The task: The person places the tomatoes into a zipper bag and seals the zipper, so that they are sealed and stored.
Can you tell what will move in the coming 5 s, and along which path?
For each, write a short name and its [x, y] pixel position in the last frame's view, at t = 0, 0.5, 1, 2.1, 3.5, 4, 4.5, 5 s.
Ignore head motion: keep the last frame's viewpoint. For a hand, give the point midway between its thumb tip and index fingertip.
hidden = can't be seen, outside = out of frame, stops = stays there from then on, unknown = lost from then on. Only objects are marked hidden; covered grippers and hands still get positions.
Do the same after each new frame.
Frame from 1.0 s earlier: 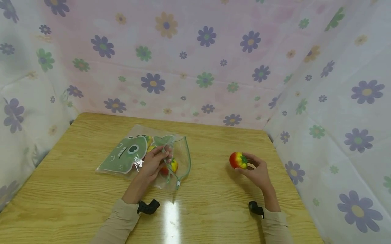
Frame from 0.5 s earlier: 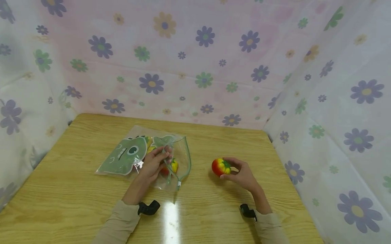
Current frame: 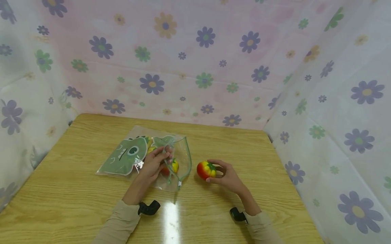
red and yellow tomato: [206, 170] [197, 165] [188, 167] [183, 167] [179, 164] stops
right hand: [211, 171] [201, 166] [193, 167] [187, 167] [183, 164] stops

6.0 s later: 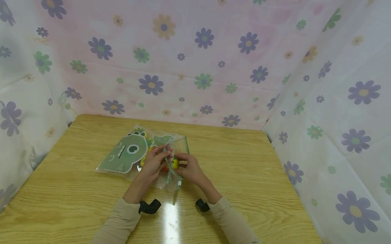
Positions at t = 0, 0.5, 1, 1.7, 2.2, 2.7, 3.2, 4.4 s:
red and yellow tomato: [171, 165] [170, 165] [169, 166] [169, 166] [170, 168] [169, 174] stops
clear zipper bag with green cartoon print: [145, 155] [145, 155] [145, 156] [146, 156] [146, 157] [150, 159] [153, 159] [159, 162]
left hand: [173, 149] [172, 149] [172, 149] [172, 150] [173, 152] [177, 156] [177, 162] [169, 203]
right hand: [176, 164] [176, 164] [182, 161] [192, 154] [196, 149] [195, 149] [194, 155] [198, 151]

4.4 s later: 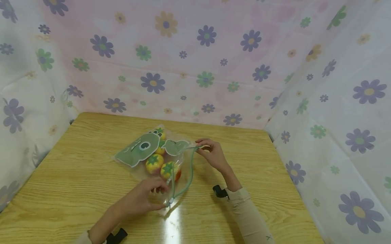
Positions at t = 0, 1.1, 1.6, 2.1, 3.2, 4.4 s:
red and yellow tomato: [170, 171] [176, 147] [180, 144] [181, 148] [182, 151] [183, 159]
clear zipper bag with green cartoon print: [160, 160] [172, 143] [175, 139] [177, 140] [179, 143] [185, 148]
left hand: [170, 201] [142, 137] [141, 123] [141, 124] [144, 125] [152, 126]
right hand: [200, 149] [216, 130] [222, 121] [224, 119] [223, 124] [165, 126]

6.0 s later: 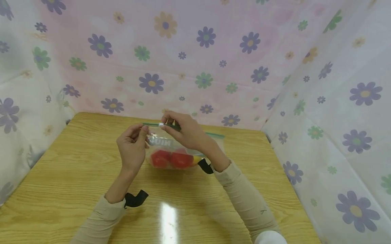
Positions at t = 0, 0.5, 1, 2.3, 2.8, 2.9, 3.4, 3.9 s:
left hand: [150, 127] [148, 125] [146, 126] [144, 126] [142, 125] stops
right hand: [165, 127] [171, 127] [175, 130] [198, 132] [210, 132] [211, 131] [218, 129] [223, 127]

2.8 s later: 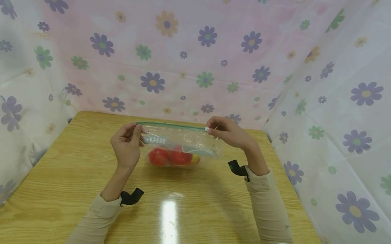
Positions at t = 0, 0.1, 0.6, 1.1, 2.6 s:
red and yellow tomato: [180, 157] [180, 156] [181, 153] [182, 151] [191, 162]
clear zipper bag with green cartoon print: [180, 144] [180, 145] [180, 143] [180, 141] [184, 154]
left hand: [144, 124] [144, 125] [143, 124] [142, 123] [151, 117]
right hand: [211, 131] [212, 131] [218, 128] [224, 127] [231, 117]

